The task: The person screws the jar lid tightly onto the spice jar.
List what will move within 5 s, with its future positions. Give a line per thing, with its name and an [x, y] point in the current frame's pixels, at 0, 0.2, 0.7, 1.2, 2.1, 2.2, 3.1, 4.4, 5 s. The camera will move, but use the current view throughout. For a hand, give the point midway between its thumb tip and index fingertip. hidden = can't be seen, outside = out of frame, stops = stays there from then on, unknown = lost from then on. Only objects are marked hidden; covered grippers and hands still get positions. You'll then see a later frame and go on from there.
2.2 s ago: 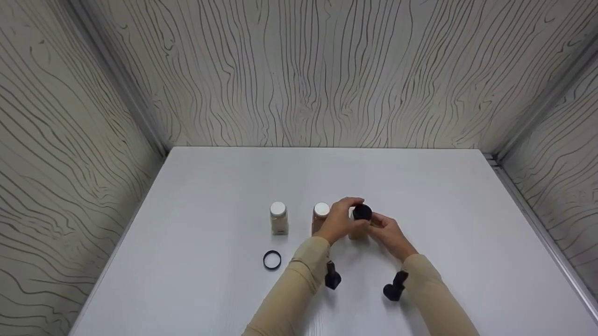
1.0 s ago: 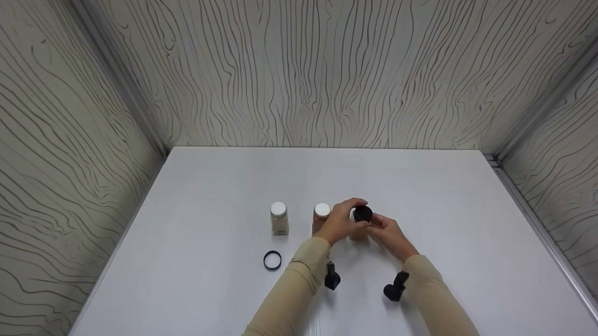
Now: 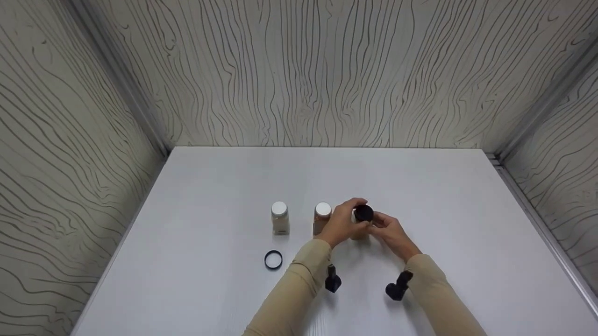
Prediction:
left hand: [375, 220] [374, 221] [371, 219] [365, 229] [352, 251] [349, 252] [333, 258] [326, 261] [330, 269]
right hand: [371, 227] [370, 227] [373, 225] [373, 230] [377, 242] [376, 244] [353, 250] [334, 226] [331, 220]

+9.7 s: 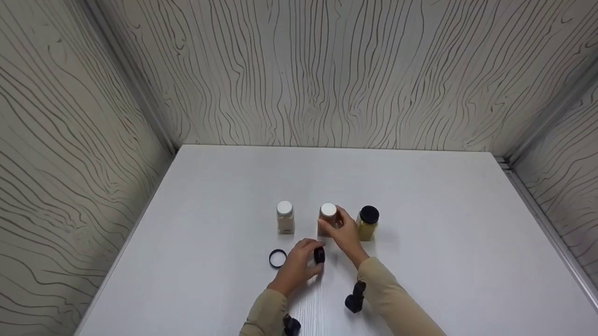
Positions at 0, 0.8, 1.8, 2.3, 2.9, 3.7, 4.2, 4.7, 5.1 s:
black jar lid: [319, 255] [316, 255] [317, 255] [316, 254] [316, 252] [316, 249] [315, 242] [312, 233] [313, 227]
left hand: [330, 261] [328, 261] [328, 264] [328, 262] [328, 261] [327, 256] [324, 249] [322, 241] [322, 234]

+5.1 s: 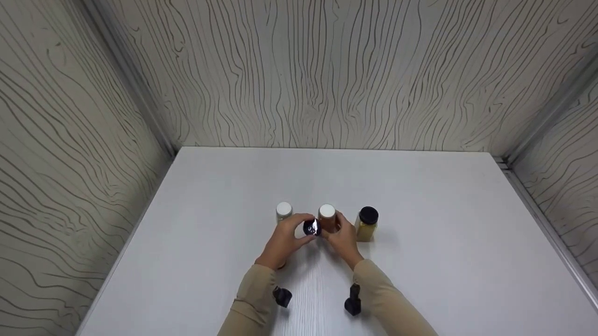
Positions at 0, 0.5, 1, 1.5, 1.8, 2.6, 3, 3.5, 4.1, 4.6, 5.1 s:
black jar lid: [312, 228] [313, 220] [314, 214] [318, 209] [320, 207] [325, 208] stops
left hand: [321, 235] [322, 228] [324, 223] [328, 217] [330, 215] [335, 216] stops

